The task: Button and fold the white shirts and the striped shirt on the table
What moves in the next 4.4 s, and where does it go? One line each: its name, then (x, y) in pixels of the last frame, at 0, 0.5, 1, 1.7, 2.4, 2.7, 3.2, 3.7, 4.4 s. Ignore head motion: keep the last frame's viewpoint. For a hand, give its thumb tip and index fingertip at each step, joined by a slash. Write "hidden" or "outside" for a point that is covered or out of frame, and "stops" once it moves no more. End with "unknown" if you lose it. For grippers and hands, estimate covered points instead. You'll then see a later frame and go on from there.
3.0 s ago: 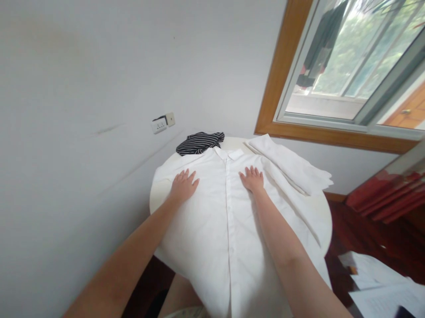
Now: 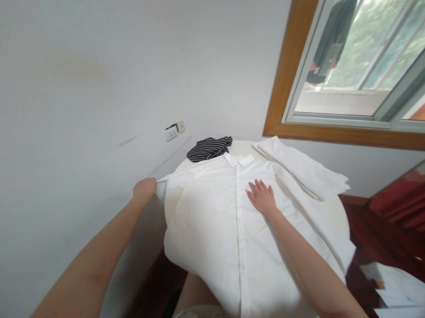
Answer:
left hand: (154, 184)/(154, 187) (156, 152)/(157, 157) (249, 168)/(248, 173) (212, 182)/(219, 178) (212, 182)/(216, 179) (219, 201)/(222, 184) (212, 192)/(219, 187) (190, 186)/(191, 178) (183, 190)/(185, 186)
right hand: (248, 191)/(250, 183) (248, 192)/(250, 183) (250, 192)/(251, 184) (236, 208)/(227, 195) (267, 204)/(260, 207) (291, 220)/(284, 224) (289, 228)/(289, 213) (301, 232)/(296, 221) (291, 241)/(298, 251)

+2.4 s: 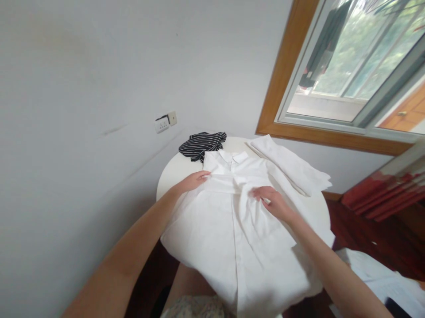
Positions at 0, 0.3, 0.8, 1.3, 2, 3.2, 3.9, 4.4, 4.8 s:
left hand: (208, 178)/(211, 174) (215, 196)/(218, 180) (207, 188)/(214, 183) (184, 182)/(186, 173) (176, 185)/(178, 181) (211, 157)/(206, 157) (197, 162)/(194, 160) (198, 166)/(191, 167) (195, 166)/(190, 167)
right hand: (262, 199)/(255, 202) (283, 214)/(277, 217) (281, 222)/(280, 208) (292, 224)/(287, 215) (283, 233)/(289, 242) (261, 213)/(262, 218) (271, 214)/(276, 218) (271, 214)/(274, 215) (273, 218)/(279, 222)

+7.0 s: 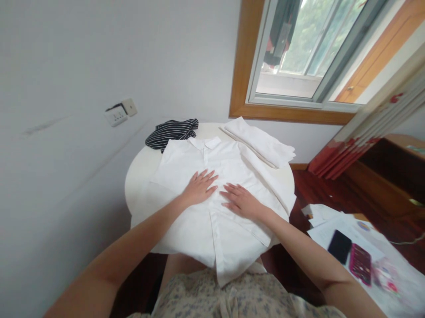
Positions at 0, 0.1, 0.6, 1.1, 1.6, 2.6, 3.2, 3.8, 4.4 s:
left hand: (216, 186)/(218, 175) (216, 187)/(219, 176) (229, 202)/(232, 187) (244, 213)/(249, 196) (245, 218)/(250, 201) unknown
right hand: (225, 206)/(220, 195) (229, 208)/(224, 194) (239, 214)/(236, 196) (252, 211)/(248, 196) (274, 181)/(271, 174) (295, 180)/(299, 186) (290, 173)/(293, 179) (293, 141)/(294, 146) (218, 169)/(220, 164)

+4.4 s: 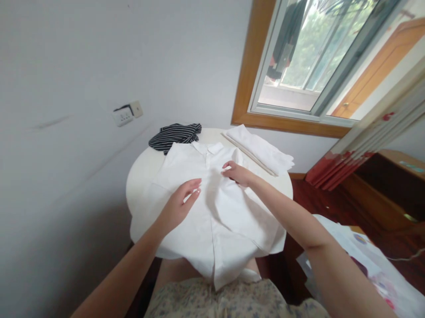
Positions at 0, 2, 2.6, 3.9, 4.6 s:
left hand: (199, 191)/(200, 181) (157, 263)/(145, 288) (166, 221)/(161, 226) (149, 215)/(146, 222) (155, 212)/(151, 216)
right hand: (221, 174)/(223, 169) (257, 180)/(250, 178) (244, 162)/(238, 156) (239, 146)/(239, 149) (231, 146)/(231, 142)

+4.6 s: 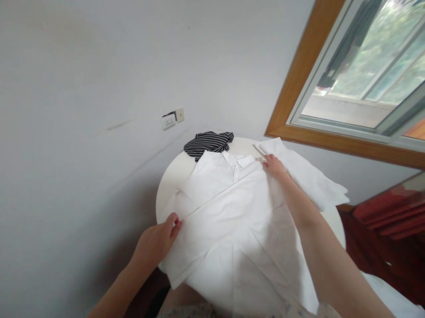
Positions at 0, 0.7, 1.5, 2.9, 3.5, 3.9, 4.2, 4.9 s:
white long-sleeved button-up shirt: (234, 224) (232, 229) (233, 228) (232, 226) (230, 211) (232, 212) (231, 207) (231, 212)
left hand: (179, 223)/(175, 225) (182, 219)/(177, 222) (181, 219)/(177, 222) (212, 156)/(211, 152) (224, 151)/(218, 153) (224, 154)/(219, 154) (224, 149)/(220, 149) (219, 150)/(214, 153)
right hand: (264, 162)/(265, 157) (257, 173)/(261, 167) (260, 173)/(265, 167) (272, 163)/(268, 161) (250, 159)/(253, 160) (253, 156)/(253, 154) (255, 152)/(256, 151) (260, 159)/(260, 160)

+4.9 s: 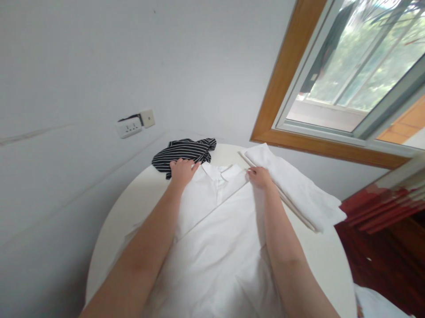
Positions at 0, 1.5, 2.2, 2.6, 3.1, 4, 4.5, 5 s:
white long-sleeved button-up shirt: (216, 243) (216, 244) (214, 244) (216, 248) (220, 244) (217, 246) (216, 252) (216, 262)
left hand: (198, 162)/(193, 166) (205, 165)/(200, 167) (207, 168)/(204, 166) (209, 165)/(203, 167) (212, 146)/(207, 146) (205, 158)/(205, 149) (197, 191)/(200, 180) (212, 203)/(216, 191)
right hand: (248, 171)/(248, 171) (239, 168)/(241, 164) (239, 171)/(241, 168) (241, 169)/(244, 168) (252, 153)/(257, 150) (249, 162)/(250, 155) (243, 189)/(248, 180) (219, 201)/(222, 187)

